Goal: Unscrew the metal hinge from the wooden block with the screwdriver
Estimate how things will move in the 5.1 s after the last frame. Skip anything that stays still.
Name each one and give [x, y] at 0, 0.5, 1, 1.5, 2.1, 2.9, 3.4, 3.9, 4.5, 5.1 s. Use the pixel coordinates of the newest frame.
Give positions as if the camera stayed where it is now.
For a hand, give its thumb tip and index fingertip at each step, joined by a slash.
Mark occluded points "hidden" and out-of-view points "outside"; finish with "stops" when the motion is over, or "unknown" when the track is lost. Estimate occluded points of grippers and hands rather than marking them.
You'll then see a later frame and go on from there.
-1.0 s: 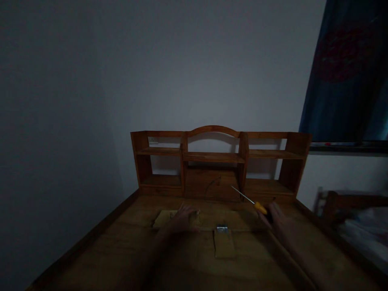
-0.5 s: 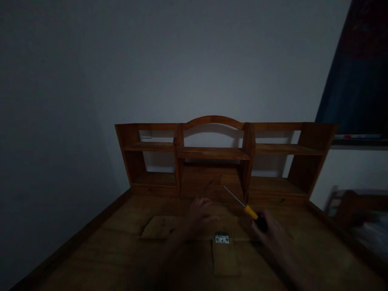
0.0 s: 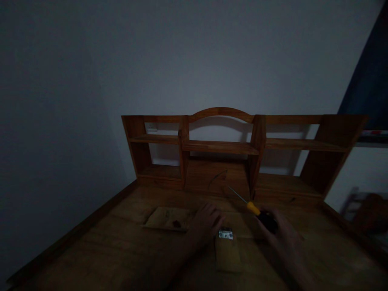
yellow and black screwdriver: [253, 209] [249, 168] [249, 192] [238, 202] [233, 200] stops
left hand: [223, 219]/[223, 218] [219, 213]/[219, 213] [219, 214]/[220, 214] [225, 222]/[226, 222] [226, 226]/[229, 227] stops
right hand: [259, 219]/[261, 212] [256, 162]/[265, 154] [244, 182]/[253, 172] [233, 191]/[239, 180] [229, 190]/[234, 182] [230, 189]/[236, 180] [229, 190]/[235, 182] [230, 188]/[237, 181] [225, 187]/[232, 181] [231, 182]/[231, 180]

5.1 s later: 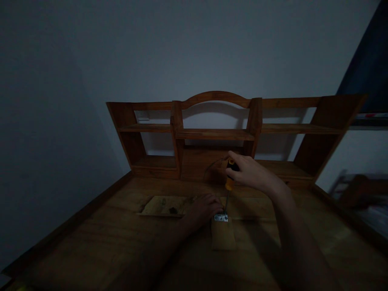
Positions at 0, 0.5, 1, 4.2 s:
left hand: [221, 211]/[222, 211] [221, 210]/[222, 212] [221, 210]/[222, 211] [214, 221]/[213, 210]

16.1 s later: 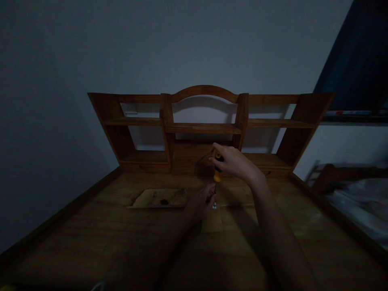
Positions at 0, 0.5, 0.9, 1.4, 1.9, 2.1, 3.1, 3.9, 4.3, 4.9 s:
right hand: [212, 159]/[212, 156] [211, 159]/[214, 154] [213, 161]/[210, 153] [215, 162]/[210, 155] [212, 161]/[211, 154] [211, 162]/[208, 153] [209, 166]/[206, 154] [209, 165]/[210, 157] [210, 164]/[211, 157] [214, 168]/[210, 159]

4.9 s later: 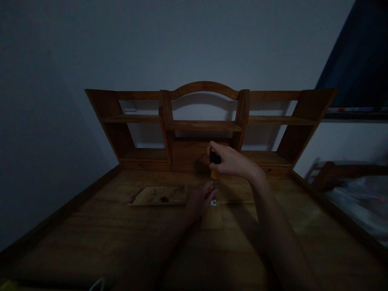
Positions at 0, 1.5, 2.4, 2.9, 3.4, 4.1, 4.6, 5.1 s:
left hand: [215, 191]/[216, 183] [211, 197]/[216, 187] [213, 198]/[213, 192] [213, 199]/[207, 199] stops
right hand: [214, 165]/[210, 157] [208, 161]/[208, 156] [211, 160]/[209, 155] [209, 158]/[210, 155] [206, 157]/[211, 157] [212, 160]/[210, 154] stops

